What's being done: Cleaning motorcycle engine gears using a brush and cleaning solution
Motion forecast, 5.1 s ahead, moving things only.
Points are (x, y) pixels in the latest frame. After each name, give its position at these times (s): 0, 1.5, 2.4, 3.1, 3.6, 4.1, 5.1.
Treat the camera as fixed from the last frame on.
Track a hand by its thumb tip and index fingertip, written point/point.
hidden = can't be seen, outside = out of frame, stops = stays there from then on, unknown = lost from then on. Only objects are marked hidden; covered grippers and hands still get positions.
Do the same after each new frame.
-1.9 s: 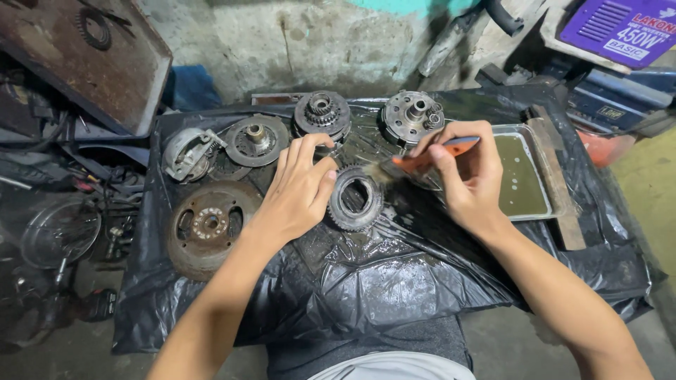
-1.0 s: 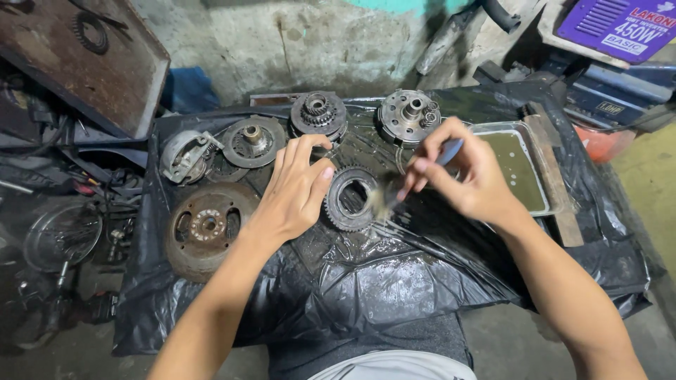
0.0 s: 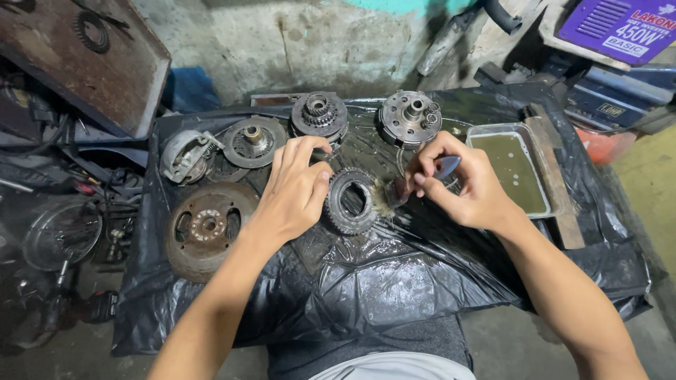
orange-handled paintbrush: (418, 180) (380, 193) (380, 195) (399, 205) (414, 169) (382, 198) (397, 199)
right hand: (411, 176)/(425, 179) (392, 184)/(405, 177) (390, 183)/(405, 177) (399, 184)/(413, 180) (421, 155)/(436, 157) (390, 182)/(401, 174) (399, 173)/(404, 163)

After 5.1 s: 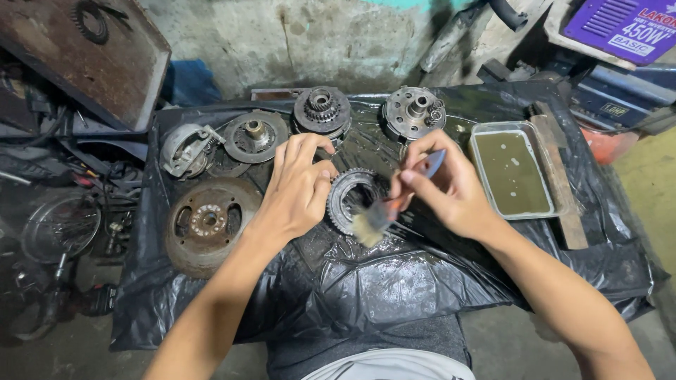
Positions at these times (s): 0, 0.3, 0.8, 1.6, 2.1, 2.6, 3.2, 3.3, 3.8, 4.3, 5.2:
orange-handled paintbrush: (401, 197) (421, 160) (392, 186) (410, 210) (406, 203) (434, 180) (439, 163) (437, 167) (413, 188) (421, 180) (432, 166)
right hand: (404, 171)/(409, 161) (434, 144)/(441, 134) (405, 192)/(405, 199) (426, 217)/(434, 207) (429, 200)/(441, 185) (449, 176)/(456, 150) (450, 153)/(463, 125) (449, 159)/(462, 129) (427, 168)/(428, 148) (434, 164)/(435, 140) (449, 154)/(460, 134)

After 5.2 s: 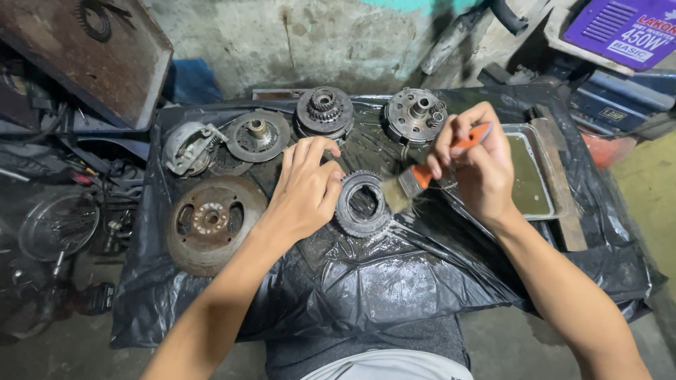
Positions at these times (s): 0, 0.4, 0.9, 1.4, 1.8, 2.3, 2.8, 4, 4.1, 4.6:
toothed metal ring gear: (363, 203) (363, 203) (364, 203) (364, 204) (364, 204) (367, 205) (380, 211) (371, 179) stops
orange-handled paintbrush: (435, 167) (421, 189) (416, 189) (411, 189) (394, 198) (417, 184) (458, 146) (464, 122) (436, 138) (464, 138)
left hand: (335, 175)/(335, 184) (335, 176)/(335, 185) (334, 176)/(334, 186) (334, 177)/(334, 186) (335, 176)/(334, 187) (332, 195)/(342, 180) (360, 198)/(365, 189) (359, 178)/(349, 170) stops
right hand: (452, 155)/(463, 136) (441, 172)/(441, 149) (433, 172)/(436, 151) (428, 169)/(426, 151) (408, 175)/(409, 160) (426, 159)/(422, 141) (497, 131)/(497, 110) (498, 110)/(513, 88) (480, 119)/(488, 99) (497, 115)/(509, 94)

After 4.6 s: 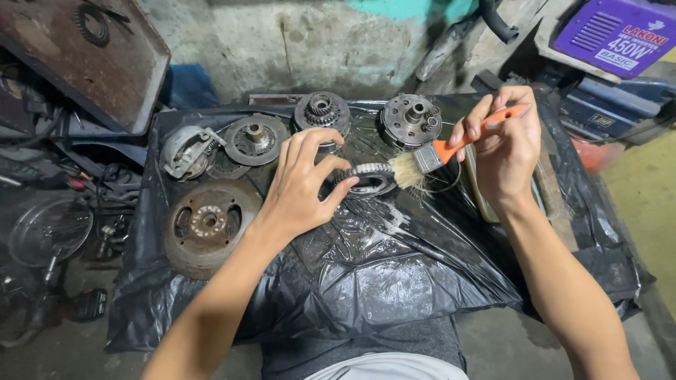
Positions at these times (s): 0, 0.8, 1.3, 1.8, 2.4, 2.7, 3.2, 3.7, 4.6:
toothed metal ring gear: (364, 179) (361, 177) (358, 174) (365, 176) (371, 177) (370, 176) (363, 190) (366, 203) (368, 175)
orange-handled paintbrush: (458, 142) (443, 148) (452, 137) (454, 136) (466, 136) (471, 134) (435, 148) (444, 144) (462, 141)
left hand: (355, 177)/(344, 170) (348, 175)/(338, 170) (347, 174)/(336, 166) (353, 184)/(347, 169) (354, 189)/(338, 180) (359, 179)/(347, 172) (369, 191)/(358, 179) (368, 203)/(362, 194) (358, 181)/(351, 169)
right hand: (489, 120)/(501, 99) (468, 127)/(478, 109) (482, 120)/(497, 104) (488, 121)/(501, 106) (501, 117)/(517, 104) (507, 118)/(519, 108) (469, 130)/(476, 121) (481, 128)/(489, 117) (501, 118)/(511, 103)

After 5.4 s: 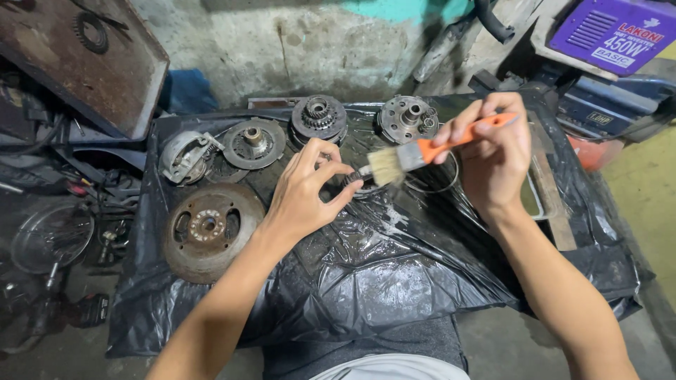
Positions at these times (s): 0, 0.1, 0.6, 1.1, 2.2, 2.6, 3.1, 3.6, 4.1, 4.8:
toothed metal ring gear: (365, 180) (369, 178) (373, 176) (368, 175) (368, 179) (371, 175) (372, 173) (356, 166) (374, 191) (379, 178)
orange-handled paintbrush: (444, 144) (458, 141) (465, 144) (456, 141) (438, 144) (459, 143) (438, 157) (459, 140) (462, 140) (474, 146)
left hand: (355, 183)/(348, 175) (355, 183)/(348, 175) (354, 182)/(347, 173) (353, 181)/(346, 172) (354, 182)/(348, 172) (354, 180)/(345, 171) (354, 187)/(340, 177) (344, 179)/(329, 173) (364, 191)/(361, 178) (361, 184)/(351, 175)
right hand: (481, 124)/(488, 111) (496, 118)/(504, 104) (496, 121)/(506, 104) (496, 119)/(505, 107) (480, 124)/(485, 112) (487, 117)/(496, 102) (452, 131)/(454, 113) (488, 116)/(497, 102) (508, 120)/(516, 107) (511, 122)/(523, 110)

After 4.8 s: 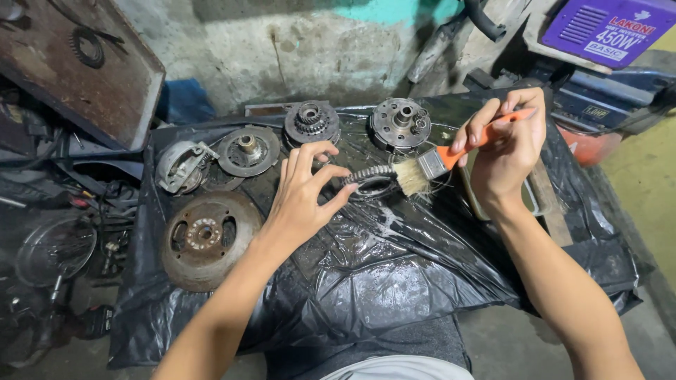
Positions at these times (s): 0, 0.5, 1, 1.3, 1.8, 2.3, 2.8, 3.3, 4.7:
toothed metal ring gear: (371, 182) (375, 182) (370, 182) (367, 185) (364, 189) (373, 182) (372, 175) (358, 188) (374, 184)
orange-handled paintbrush: (463, 147) (446, 159) (464, 145) (441, 152) (419, 166) (465, 141) (432, 160) (450, 148) (470, 147)
right hand: (498, 122)/(510, 109) (469, 126)/(475, 113) (506, 132)/(515, 122) (478, 136)/(489, 132) (451, 151)/(461, 147) (503, 121)/(513, 113) (449, 132)/(454, 120) (476, 120)/(484, 109) (509, 125)/(519, 117)

